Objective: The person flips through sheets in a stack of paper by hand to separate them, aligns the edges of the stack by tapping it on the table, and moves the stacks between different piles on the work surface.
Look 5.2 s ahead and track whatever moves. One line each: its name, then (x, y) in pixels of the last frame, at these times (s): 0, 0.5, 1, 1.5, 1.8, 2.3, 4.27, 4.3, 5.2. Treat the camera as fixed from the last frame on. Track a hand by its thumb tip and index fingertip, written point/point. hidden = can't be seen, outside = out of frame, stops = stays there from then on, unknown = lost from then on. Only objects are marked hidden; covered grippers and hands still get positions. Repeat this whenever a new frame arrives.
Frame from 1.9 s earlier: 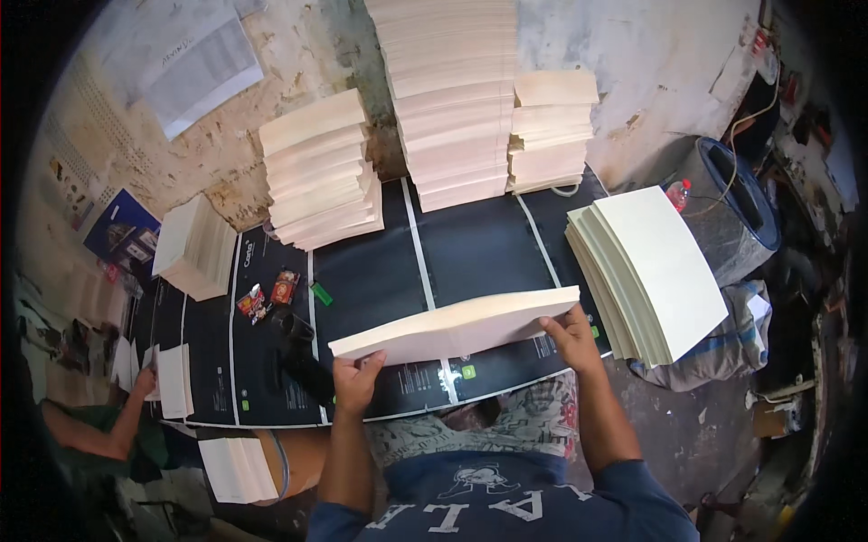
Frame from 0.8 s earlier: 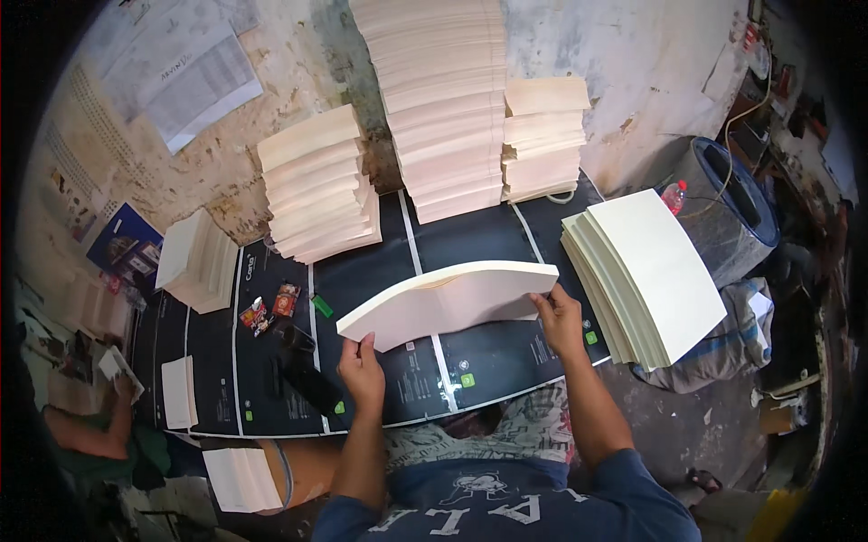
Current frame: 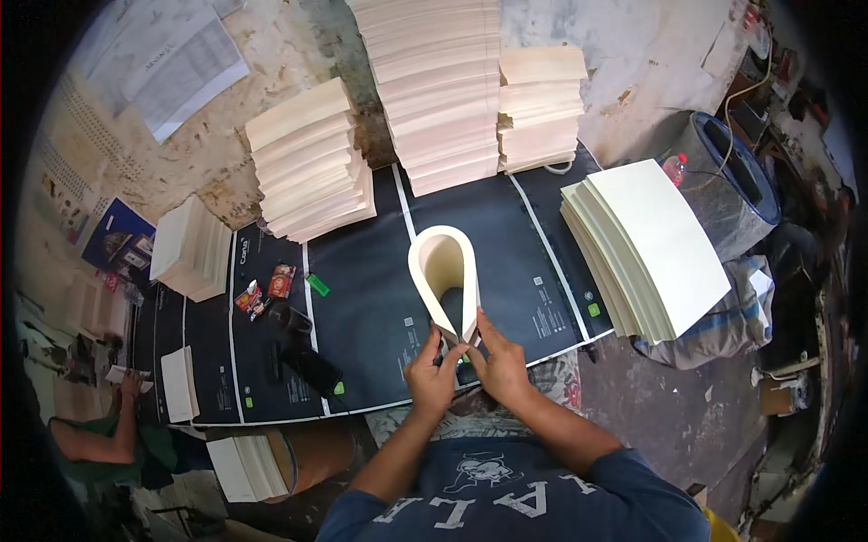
bundle of cream paper sheets: (442, 271) (436, 279) (451, 287) (457, 296) (456, 293) (459, 293) (436, 343) (433, 337) (445, 338)
left hand: (462, 346)/(437, 322) (457, 339)/(427, 325) (454, 340)/(428, 327) (455, 348)/(435, 337) (459, 335)/(431, 320) (458, 333)/(439, 316) (426, 351)/(422, 348) (425, 353)/(419, 345) (433, 370)/(418, 351)
right hand: (470, 348)/(482, 308) (461, 363)/(475, 317) (487, 205)/(443, 241) (491, 206)/(456, 253) (499, 203)/(461, 248) (512, 222)/(469, 250) (437, 315)/(452, 275) (445, 312)/(458, 279) (518, 304)/(483, 306)

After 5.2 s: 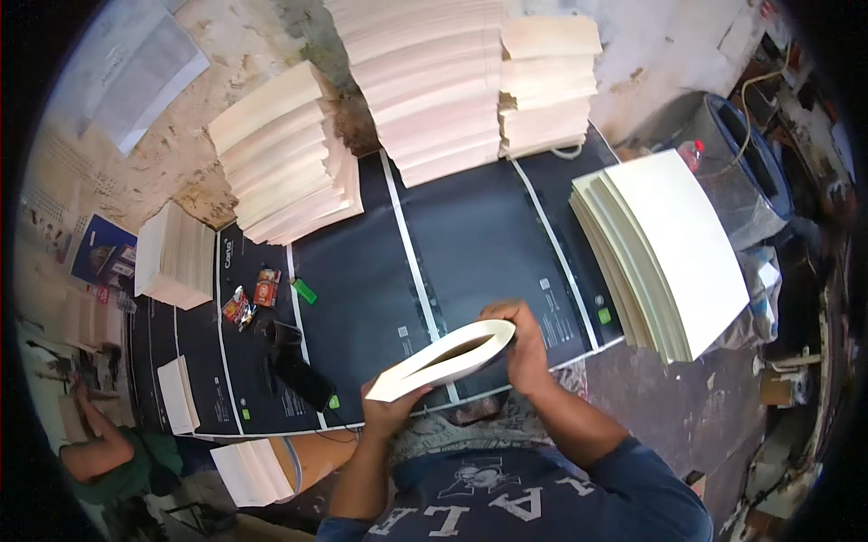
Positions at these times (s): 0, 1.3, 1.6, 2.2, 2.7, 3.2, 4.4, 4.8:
bundle of cream paper sheets: (443, 359) (448, 372) (447, 364) (443, 354) (426, 352) (417, 337) (437, 367) (430, 352)
left hand: (431, 389)/(415, 368) (432, 391)/(426, 362) (436, 388)/(420, 351) (412, 397)/(405, 374) (396, 368)/(392, 357) (387, 354)/(357, 332) (417, 374)/(414, 360) (415, 364)/(412, 352)
right hand: (524, 330)/(485, 325) (479, 383)/(470, 341) (476, 381)/(466, 336) (475, 371)/(473, 335) (466, 367)/(472, 341) (463, 364)/(467, 331) (430, 329)/(434, 293) (425, 392)/(425, 339)

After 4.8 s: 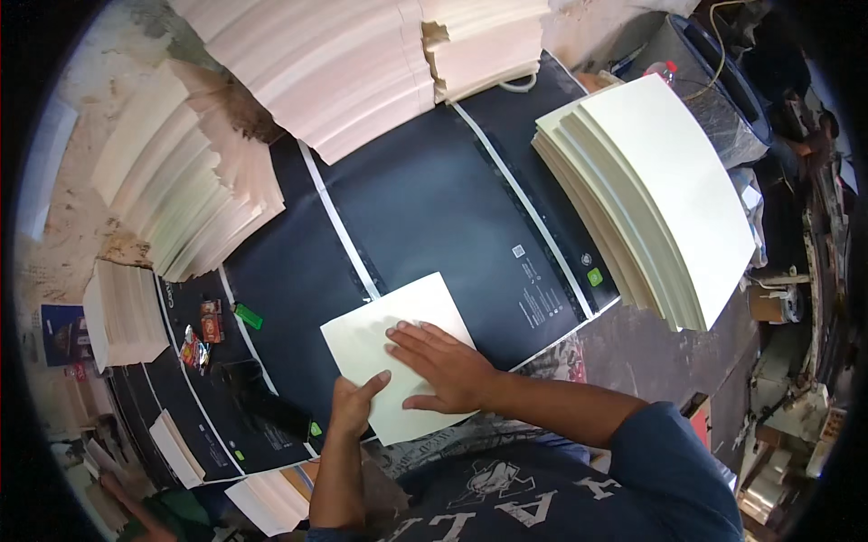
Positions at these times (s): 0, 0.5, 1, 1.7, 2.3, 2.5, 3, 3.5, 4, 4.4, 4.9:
bundle of cream paper sheets: (400, 356) (387, 369) (412, 309) (420, 307) (421, 311) (425, 307) (416, 298) (416, 296) (414, 287) (416, 292) (420, 299)
left hand: (387, 373)/(380, 355) (371, 390)/(362, 363) (416, 308)/(389, 269) (420, 320)/(388, 284) (421, 323)/(386, 289) unknown
right hand: (405, 408)/(390, 346) (439, 333)/(462, 258) (433, 290)/(434, 274) (459, 305)/(460, 290) (426, 290)/(428, 273) (430, 288)/(428, 267) (428, 285)/(427, 248) (404, 415)/(384, 349) (383, 396)/(365, 341) (385, 385)/(376, 327) (470, 299)/(469, 261)

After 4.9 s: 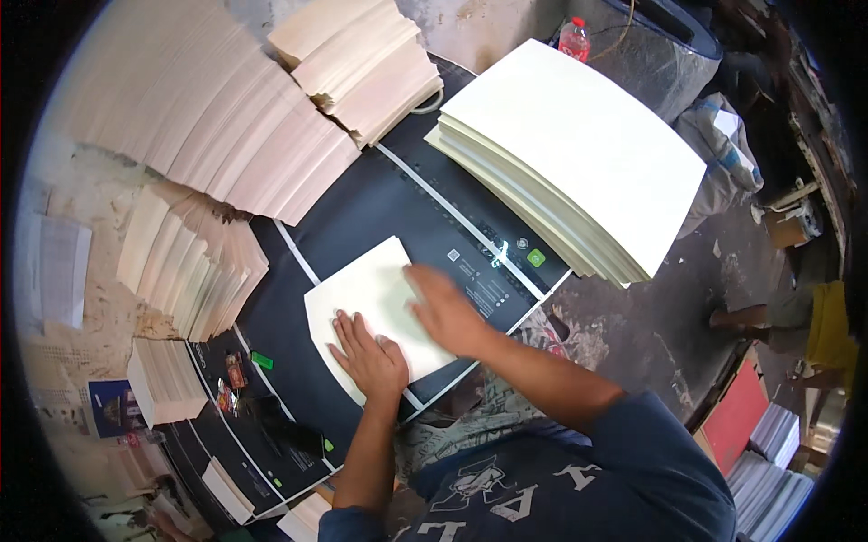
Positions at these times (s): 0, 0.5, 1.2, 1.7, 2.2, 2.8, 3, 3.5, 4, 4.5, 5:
left hand: (381, 339)/(354, 313) (381, 338)/(344, 315) (383, 336)/(347, 312) (391, 333)/(355, 309) (403, 335)/(369, 312) (407, 351)/(387, 321) (410, 355)/(384, 324) (365, 342)/(345, 316) (370, 340)/(351, 317) (369, 352)/(353, 323) (365, 264)/(349, 242)
right hand: (409, 306)/(409, 275) (373, 290)/(383, 287) (387, 307)/(384, 281) (393, 289)/(382, 253) (384, 409)/(373, 360) (376, 389)/(369, 338) (350, 367)/(339, 309) (337, 371)/(330, 318) (346, 391)/(336, 345) (393, 336)/(385, 298) (445, 391)/(448, 362)

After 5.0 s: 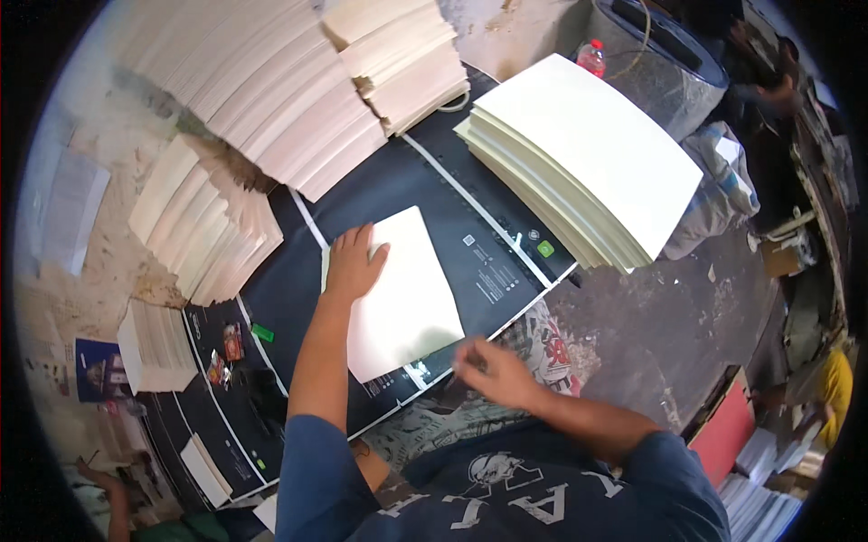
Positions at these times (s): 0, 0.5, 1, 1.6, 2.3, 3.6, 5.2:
bundle of cream paper sheets: (393, 294) (408, 381) (388, 370) (384, 332) (393, 353) (389, 366) (370, 372)
left hand: (381, 247)/(367, 226) (390, 396)/(374, 358) (394, 387)/(377, 348) (391, 391)/(386, 376) (382, 378)/(386, 366) (371, 413)/(370, 382) (347, 422)/(345, 389)
right hand: (451, 373)/(455, 347) (448, 417)/(435, 391) (439, 361)/(412, 327) (429, 349)/(417, 323) outside (438, 329)/(450, 332) (465, 305)/(467, 270)

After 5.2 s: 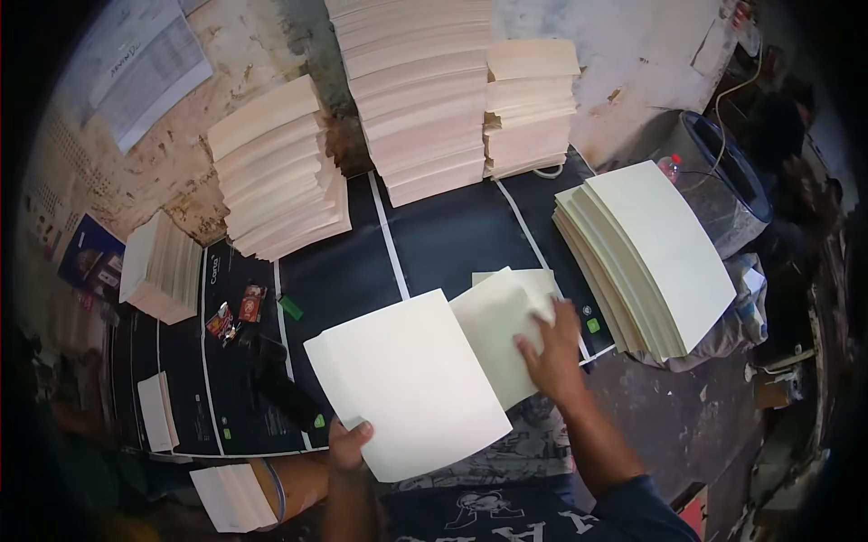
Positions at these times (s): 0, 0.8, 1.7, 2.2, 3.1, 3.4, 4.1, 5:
bundle of cream paper sheets: (407, 383) (401, 389) (405, 381) (381, 387) (391, 389) (372, 395) (361, 399) (377, 393)
loose folded cream paper sheets: (506, 333) (468, 353) (520, 313) (473, 334) (502, 315) (472, 332) (465, 335) (481, 331)
left hand: (367, 425)/(371, 392) (367, 426)/(369, 391) (355, 428)/(362, 395) (343, 423)/(337, 394) (344, 437)/(337, 402) (334, 437)/(332, 403) (324, 442)/(324, 406) (339, 439)/(333, 403)
right hand: (514, 350)/(526, 319) (497, 351)/(505, 349) (478, 356)/(485, 347) (498, 339)/(518, 335) (450, 363)/(476, 356) (462, 352)/(490, 329) (488, 339)/(510, 328) (463, 352)/(472, 339)

